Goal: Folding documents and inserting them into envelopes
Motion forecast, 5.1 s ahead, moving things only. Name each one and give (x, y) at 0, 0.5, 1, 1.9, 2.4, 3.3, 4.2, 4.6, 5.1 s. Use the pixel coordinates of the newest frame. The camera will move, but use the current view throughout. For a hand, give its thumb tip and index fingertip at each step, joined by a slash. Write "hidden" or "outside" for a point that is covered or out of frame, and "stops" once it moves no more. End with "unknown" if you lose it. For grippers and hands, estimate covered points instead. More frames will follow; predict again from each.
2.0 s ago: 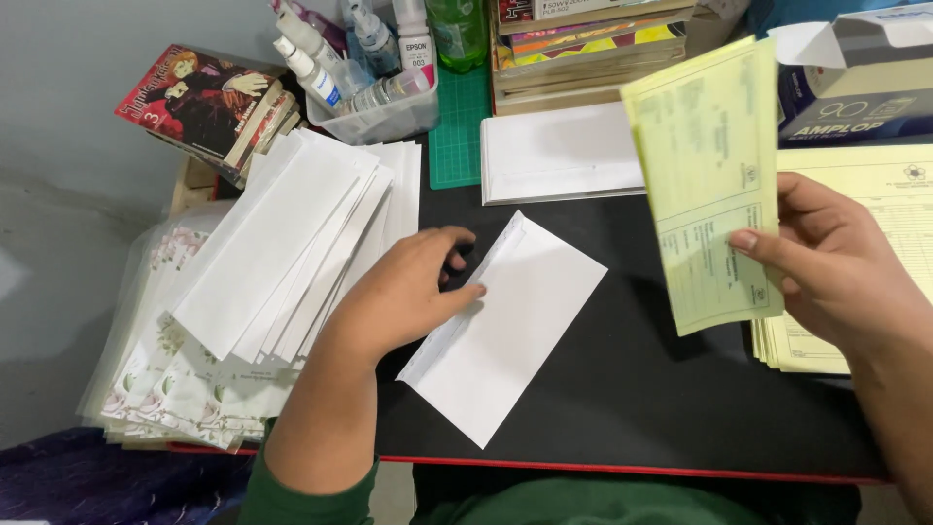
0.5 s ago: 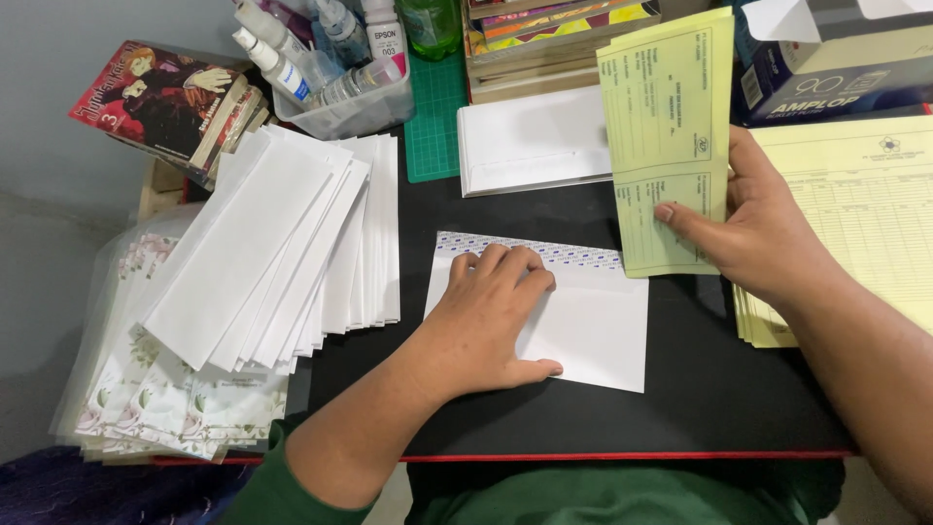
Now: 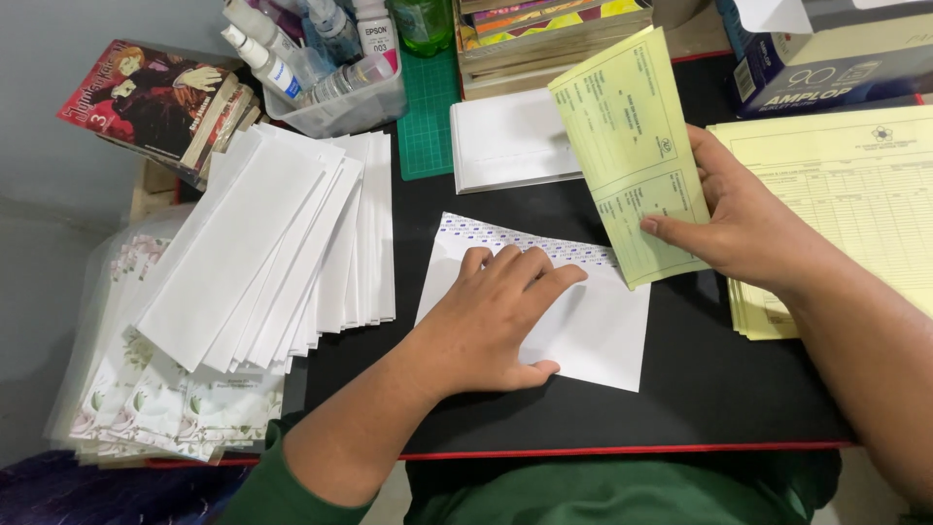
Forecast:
folded yellow form: (634, 157) (616, 218) (622, 218) (668, 176) (667, 180) (678, 210) (688, 213) (687, 219) (639, 234)
white envelope: (539, 303) (552, 305) (553, 298) (560, 230) (530, 220) (547, 243) (571, 252) (567, 253) (539, 247)
left hand: (551, 370)/(578, 279) (549, 334)/(609, 297) (553, 321)/(610, 297) (513, 239)/(430, 166) (502, 232)/(474, 175) (541, 274)/(550, 220) (553, 294)/(557, 237) (553, 295)/(554, 234) (522, 225)/(501, 177)
right hand: (646, 222)/(645, 135) (640, 249)/(612, 232) (648, 264)/(610, 238) (663, 251)/(666, 167) (649, 257)/(668, 157) (667, 223)/(673, 200) (661, 216)/(687, 186) (660, 224)/(687, 212) (645, 236)/(653, 172)

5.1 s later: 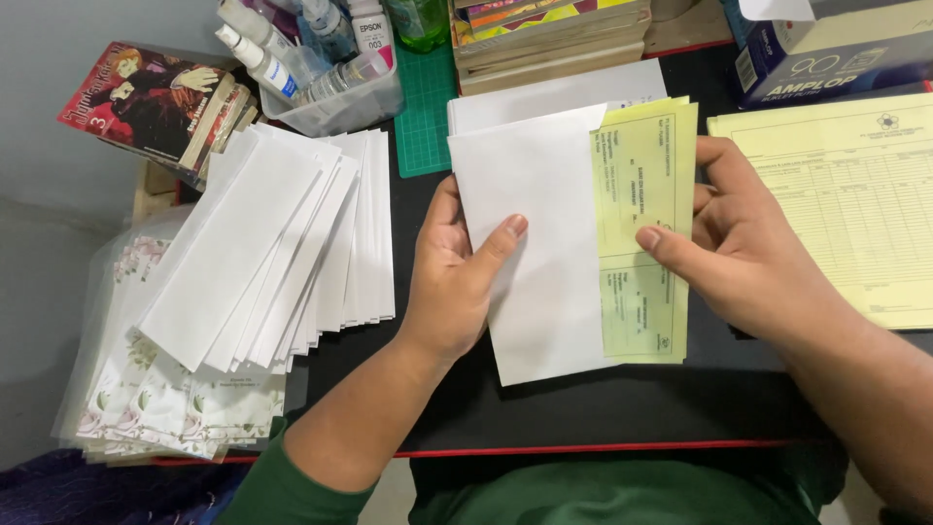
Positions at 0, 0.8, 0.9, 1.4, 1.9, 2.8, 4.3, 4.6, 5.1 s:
folded yellow form: (639, 230) (615, 229) (611, 229) (621, 221) (616, 218) hidden hidden hidden hidden
white envelope: (536, 245) (551, 256) (549, 258) (552, 254) (548, 248) (557, 247) (554, 288) stops
left hand: (519, 223)/(497, 175) (545, 235)/(524, 181) (542, 233)/(522, 182) (528, 225)/(524, 185) (503, 212)/(505, 189) (525, 217)/(528, 171) (613, 339)/(555, 215) (606, 317)/(544, 201) (609, 326)/(537, 215)
right hand: (644, 233)/(652, 167) (619, 256)/(604, 194) (615, 255)/(600, 195) (624, 245)/(608, 220) (624, 247)/(620, 221) (611, 250)/(587, 217) (630, 268)/(616, 224) (617, 276)/(606, 227) (636, 279)/(619, 244)

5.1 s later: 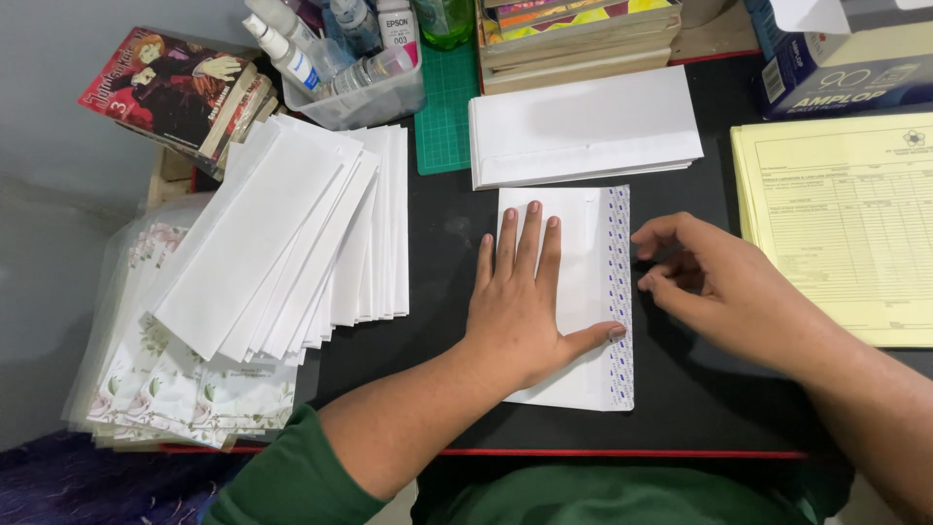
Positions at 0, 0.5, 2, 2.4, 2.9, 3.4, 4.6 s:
white envelope: (566, 298) (548, 298) (643, 178) (582, 183) (510, 239) (238, 200) (237, 239)
yellow printed form sheet: (866, 230) (866, 230) (866, 230) (866, 230) (866, 230) (866, 230) (779, 296)
left hand: (622, 331)/(555, 218) (612, 327)/(564, 235) (475, 235)/(485, 155) (540, 248)/(524, 205) (512, 243)/(502, 201) (246, 222)/(212, 173) (493, 286)/(508, 215)
right hand: (652, 285)/(636, 249) (621, 306)/(585, 281) (751, 191)/(774, 147) (660, 256)/(662, 208) (616, 349)/(623, 339) (641, 305)/(639, 269) (676, 366)/(654, 334)

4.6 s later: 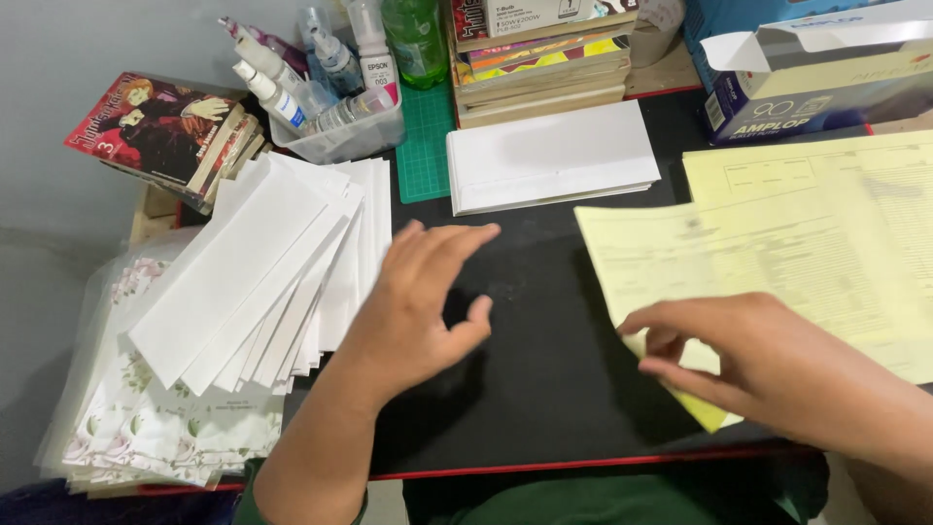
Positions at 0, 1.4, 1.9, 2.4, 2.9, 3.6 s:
yellow printed form sheet: (729, 292) (548, 351) (553, 343) (550, 338) (567, 343) (587, 340)
left hand: (478, 302)/(488, 234) (480, 297)/(476, 258) (521, 404)/(519, 311) (506, 353)/(512, 278) (518, 342)/(513, 257) (517, 347)/(543, 289)
right hand: (652, 370)/(631, 342) (646, 265)/(708, 302) (651, 288)/(708, 290) (670, 305)/(729, 317) (643, 299)/(695, 308) (655, 263)/(683, 213)

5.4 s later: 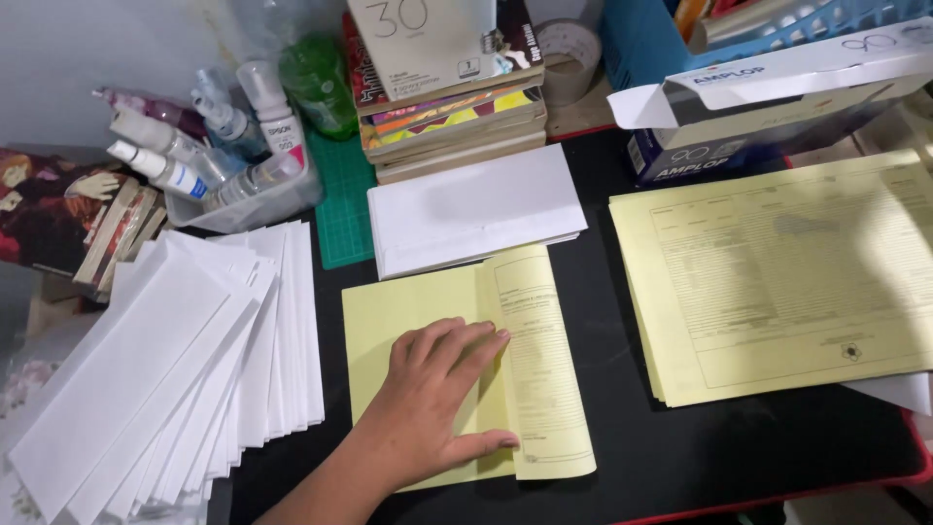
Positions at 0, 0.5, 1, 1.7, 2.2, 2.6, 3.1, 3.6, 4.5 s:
left hand: (518, 441)/(504, 335) (519, 436)/(503, 333) (518, 434)/(500, 335) (501, 431)/(488, 327) (477, 419)/(483, 323) (471, 399)/(490, 337) (453, 389)/(448, 321) (499, 422)/(482, 319) (511, 444)/(486, 319)

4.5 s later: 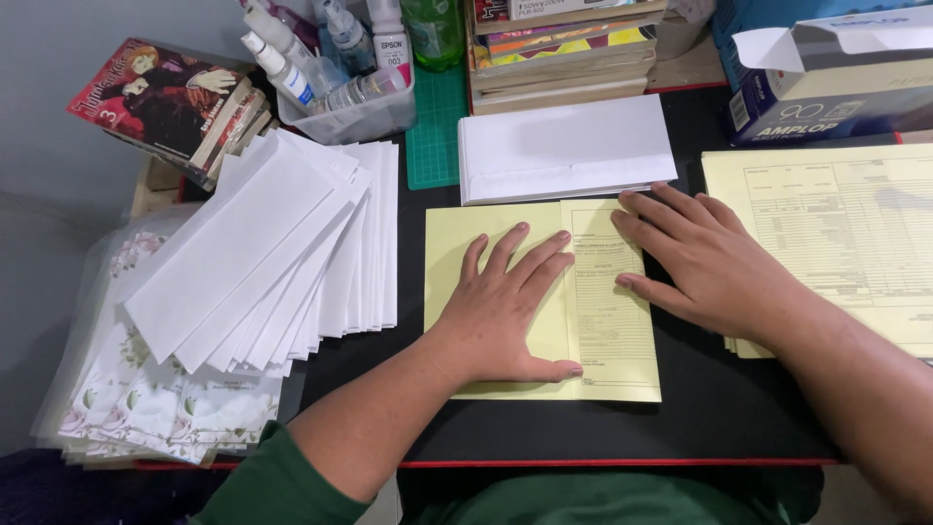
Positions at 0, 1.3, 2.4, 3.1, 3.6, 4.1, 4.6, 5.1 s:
yellow printed form sheet: (542, 302) (539, 299) (541, 302) (546, 297) (571, 280) (579, 323) (585, 327) (566, 323)
left hand: (580, 374)/(571, 256) (584, 380)/(571, 257) (583, 381)/(569, 258) (583, 379)/(576, 240) (537, 309)/(471, 181) (323, 295)/(387, 243) (548, 369)/(554, 302) (558, 337)/(567, 265)
right hand: (623, 287)/(616, 219) (670, 459)/(637, 392) (682, 359)/(642, 297) (625, 319)/(632, 255) (665, 304)/(678, 243) (695, 377)/(674, 357) (655, 330)/(649, 296) (619, 364)/(602, 338)

